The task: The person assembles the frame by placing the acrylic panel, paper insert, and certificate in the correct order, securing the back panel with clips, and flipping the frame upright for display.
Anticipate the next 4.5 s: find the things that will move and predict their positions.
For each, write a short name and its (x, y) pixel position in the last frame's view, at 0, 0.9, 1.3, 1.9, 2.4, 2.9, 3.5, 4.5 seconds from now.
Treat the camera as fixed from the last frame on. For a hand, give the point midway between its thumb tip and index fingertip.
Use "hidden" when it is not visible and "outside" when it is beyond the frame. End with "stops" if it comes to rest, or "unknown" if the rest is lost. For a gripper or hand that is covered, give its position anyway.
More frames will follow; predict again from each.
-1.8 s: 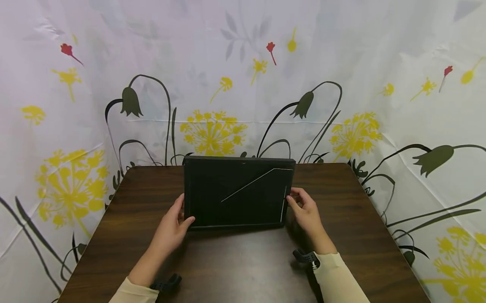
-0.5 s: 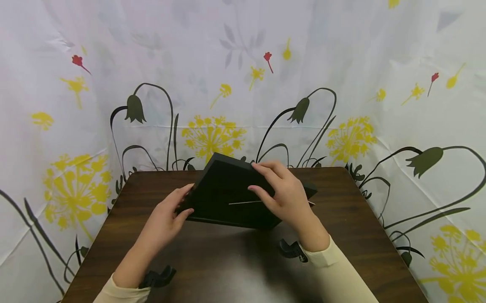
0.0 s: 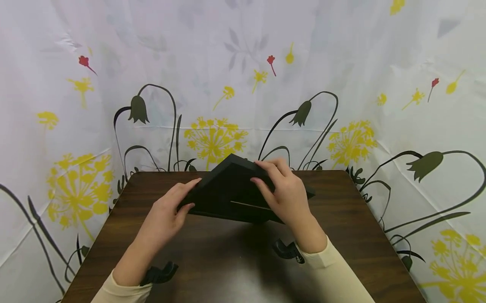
black certificate frame with kickstand: (239, 192) (236, 191) (235, 192) (237, 194) (236, 196) (234, 196) (244, 191) (254, 189)
left hand: (189, 191) (190, 180) (189, 179) (201, 180) (215, 210) (222, 219) (223, 218) (236, 218)
right hand: (245, 171) (252, 178) (254, 182) (263, 184) (262, 188) (259, 185) (271, 185) (296, 201)

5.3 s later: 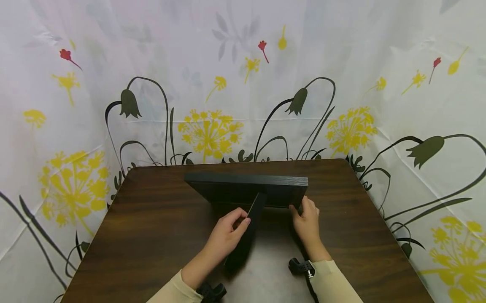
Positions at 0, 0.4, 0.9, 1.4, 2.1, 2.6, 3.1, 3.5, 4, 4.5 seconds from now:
black certificate frame with kickstand: (248, 190) (249, 194) (249, 198) (249, 199) (249, 199) (246, 198) (244, 197) (244, 197) (239, 197) (229, 196)
left hand: (241, 221) (243, 225) (243, 229) (202, 200) (191, 191) (189, 190) (185, 198) (240, 221) (242, 205) (241, 205)
right hand: (281, 202) (278, 206) (279, 205) (279, 206) (278, 206) (279, 203) (279, 204) (278, 204) (275, 207) (264, 212)

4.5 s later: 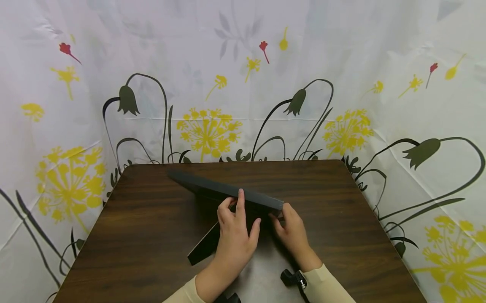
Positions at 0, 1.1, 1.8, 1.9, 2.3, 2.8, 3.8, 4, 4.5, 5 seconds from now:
black certificate frame with kickstand: (228, 194) (219, 193) (214, 190) (214, 189) (213, 189) (213, 188) (221, 187) (226, 186) (228, 188) (232, 194)
left hand: (241, 203) (244, 208) (234, 206) (233, 205) (228, 206) (223, 207) (207, 215) (204, 214) (201, 214) (192, 208)
right hand: (263, 211) (251, 216) (241, 224) (239, 225) (237, 227) (233, 229) (228, 240) (227, 241) (227, 242) (230, 235)

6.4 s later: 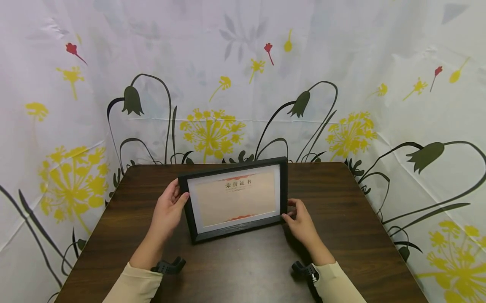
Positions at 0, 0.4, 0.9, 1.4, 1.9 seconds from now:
left hand: (178, 184) (179, 183) (185, 200) (187, 222) (190, 212)
right hand: (275, 208) (272, 214) (273, 216) (272, 218) (271, 212)

